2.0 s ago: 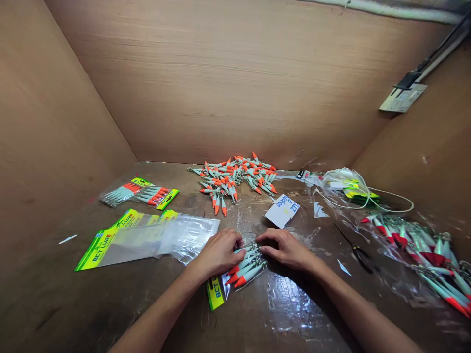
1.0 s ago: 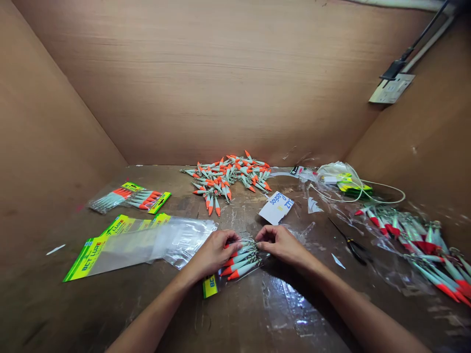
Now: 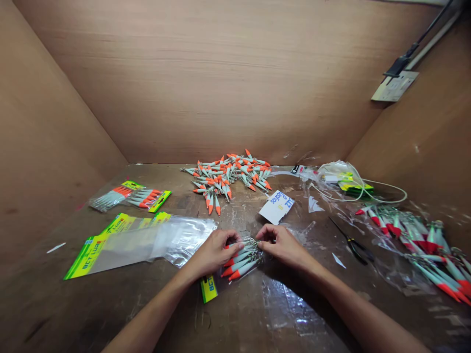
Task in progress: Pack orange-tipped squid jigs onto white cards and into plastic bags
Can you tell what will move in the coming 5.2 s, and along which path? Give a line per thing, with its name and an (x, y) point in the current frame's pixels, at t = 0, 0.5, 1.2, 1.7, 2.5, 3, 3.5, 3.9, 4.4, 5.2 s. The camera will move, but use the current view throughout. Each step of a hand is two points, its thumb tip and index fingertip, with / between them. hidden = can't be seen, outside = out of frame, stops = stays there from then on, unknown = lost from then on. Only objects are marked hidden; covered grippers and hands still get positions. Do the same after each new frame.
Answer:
clear BCT Lure bag of squid jigs: (235, 266) (237, 245) (250, 243) (246, 244) (247, 246) (246, 245) (245, 254) (248, 257) (248, 254) (247, 261)
left hand: (243, 244)/(241, 249) (238, 226)/(236, 227) (245, 234)/(244, 231) (244, 233)/(241, 233) (249, 235)/(245, 237) (249, 234)/(244, 236) (250, 239)/(249, 239) (253, 242)/(251, 241) (252, 240)/(250, 239) (256, 247)/(247, 246)
right hand: (259, 245)/(257, 241) (266, 222)/(267, 212) (248, 242)/(244, 236) (247, 244)/(245, 243) (252, 237)/(251, 238) (254, 234)/(257, 250) (263, 233)/(258, 220) (261, 233)/(259, 233) (260, 235)/(257, 236) (262, 235)/(260, 236)

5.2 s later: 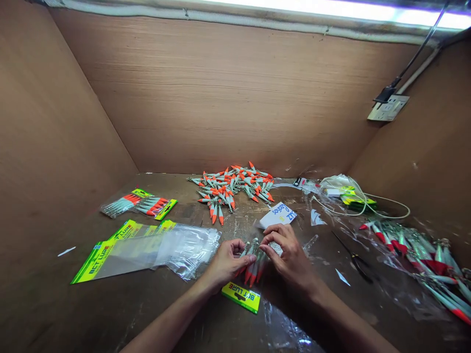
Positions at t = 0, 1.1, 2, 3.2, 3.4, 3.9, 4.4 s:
clear BCT Lure bag of squid jigs: (249, 272) (249, 261) (237, 255) (232, 238) (232, 233) (231, 235) (228, 235)
left hand: (258, 257)/(249, 257) (262, 265)/(258, 266) (248, 250)/(246, 248) (228, 229)/(229, 231) (225, 227)/(225, 227) (226, 227)/(227, 227) (227, 228)/(229, 228)
right hand: (264, 245)/(263, 247) (264, 247)/(259, 244) (252, 235)/(247, 237) (235, 235)/(238, 234) (237, 232)/(240, 231) (236, 234)/(239, 233) (232, 236)/(235, 235)

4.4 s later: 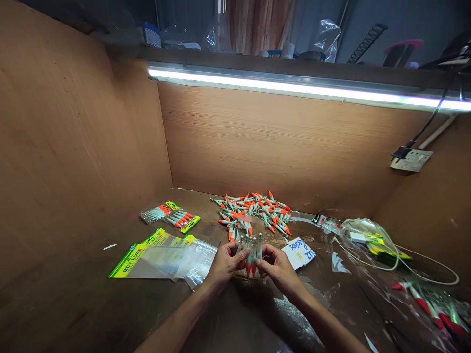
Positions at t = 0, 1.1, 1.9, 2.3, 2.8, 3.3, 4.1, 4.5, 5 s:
clear BCT Lure bag of squid jigs: (250, 258) (249, 259) (250, 267) (251, 268) (252, 273) (254, 279) (256, 287) stops
left hand: (251, 251)/(251, 252) (252, 253)/(252, 250) (262, 268)/(255, 268) (260, 265)/(254, 268) (263, 272)/(260, 261) (262, 270)/(255, 263) (261, 270)/(259, 269) (262, 267)/(258, 267) (262, 272)/(257, 276)
right hand: (254, 260)/(256, 260) (257, 254)/(254, 257) (270, 250)/(259, 244) (269, 251)/(260, 249) (271, 252)/(266, 255) (268, 255)/(261, 253) (268, 260)/(260, 256) (270, 263)/(264, 258) (272, 259)/(262, 256)

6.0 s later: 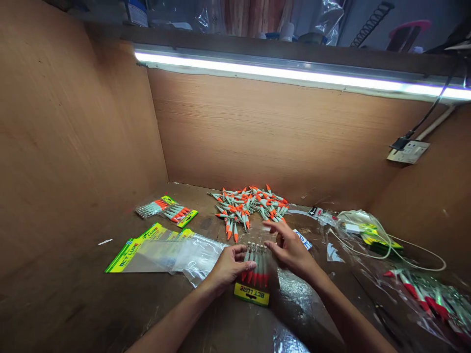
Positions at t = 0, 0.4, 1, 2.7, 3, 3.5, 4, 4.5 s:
clear BCT Lure bag of squid jigs: (253, 274) (254, 273) (251, 289) (259, 291) (260, 298) (255, 308) (256, 318) (250, 328)
left hand: (258, 264)/(257, 254) (258, 263)/(258, 252) (251, 249)/(255, 253) (253, 249)/(257, 245) (258, 254)/(261, 248) (258, 264)/(260, 265) (258, 295)/(267, 263) (248, 311)/(263, 286)
right hand: (269, 239)/(266, 225) (265, 240)/(265, 245) (261, 248)/(261, 248) unknown

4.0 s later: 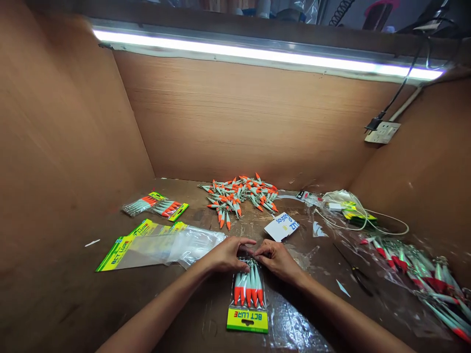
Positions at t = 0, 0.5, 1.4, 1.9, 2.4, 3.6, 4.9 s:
clear BCT Lure bag of squid jigs: (249, 293) (244, 303) (253, 304) (167, 204) (159, 208) stops
white card with blue lettering: (282, 227) (282, 227) (282, 227) (282, 227) (282, 227) (279, 228) (234, 252)
left hand: (250, 274)/(257, 245) (242, 289)/(254, 266) (252, 289)/(254, 266) (153, 216)/(118, 206) (185, 261)/(202, 236) (235, 257)/(246, 245) unknown
right hand: (255, 257)/(252, 259) (263, 273)/(252, 275) (265, 289)/(258, 264) (318, 246)/(307, 237) (324, 263)/(305, 257) (275, 255)/(268, 230) (247, 185)/(243, 184)

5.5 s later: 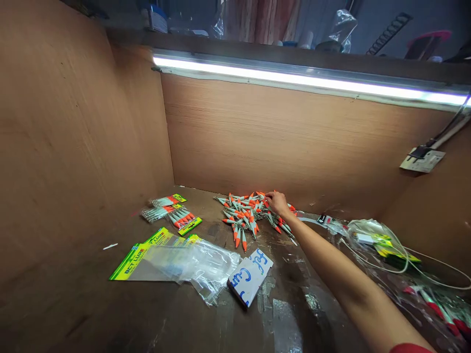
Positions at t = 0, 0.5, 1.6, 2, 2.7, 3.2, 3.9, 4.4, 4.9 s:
white card with blue lettering: (250, 277) (251, 277) (254, 255) (248, 252) (255, 259) (258, 262) (254, 255) (251, 255) (261, 268)
orange-tipped squid jig: hidden (270, 197) (286, 226) (281, 241) (260, 257) (260, 261) (256, 255) (257, 256) (263, 272)
orange-tipped squid jig: hidden hidden hidden hidden hidden (264, 209) (271, 218) (257, 247) (262, 262)
right hand: (265, 197)/(266, 195) (272, 194)/(270, 193) (296, 232)/(294, 227) (291, 247)/(287, 240) (278, 233)/(271, 229) (265, 206)/(264, 205) (275, 218)/(272, 215) (263, 254)/(258, 251) (252, 209)/(257, 216)

